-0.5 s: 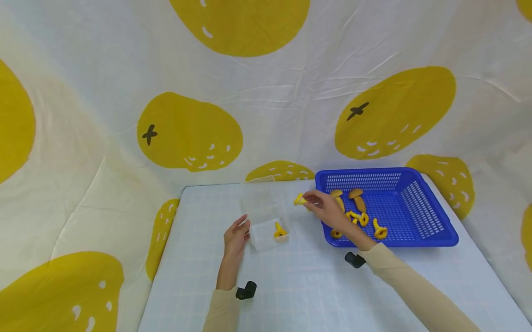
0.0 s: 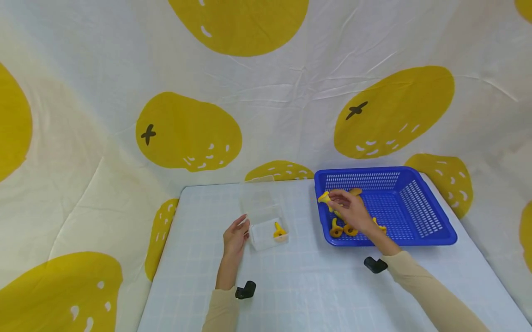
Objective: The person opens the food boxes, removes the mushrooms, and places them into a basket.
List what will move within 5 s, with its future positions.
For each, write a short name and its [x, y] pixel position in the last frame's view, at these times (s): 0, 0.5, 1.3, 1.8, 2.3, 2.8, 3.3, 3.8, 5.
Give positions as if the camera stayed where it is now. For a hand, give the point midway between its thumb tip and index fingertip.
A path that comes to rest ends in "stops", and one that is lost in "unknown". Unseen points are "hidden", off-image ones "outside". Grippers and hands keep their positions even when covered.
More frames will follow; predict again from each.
pale yellow chanterelle mushroom: [325, 197] [352, 205] [357, 222] stops
right hand: [330, 200] [357, 206] [361, 223] [349, 212] [330, 202] [308, 201] [283, 209] [267, 226] [268, 229]

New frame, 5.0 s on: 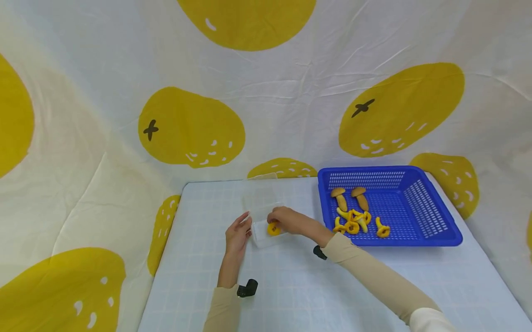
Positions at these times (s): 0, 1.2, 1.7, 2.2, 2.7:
golden yellow chanterelle mushroom: [274, 228] [305, 199] [334, 186] [348, 189] [351, 201]
right hand: [270, 227] [308, 197] [338, 184] [353, 187] [353, 202]

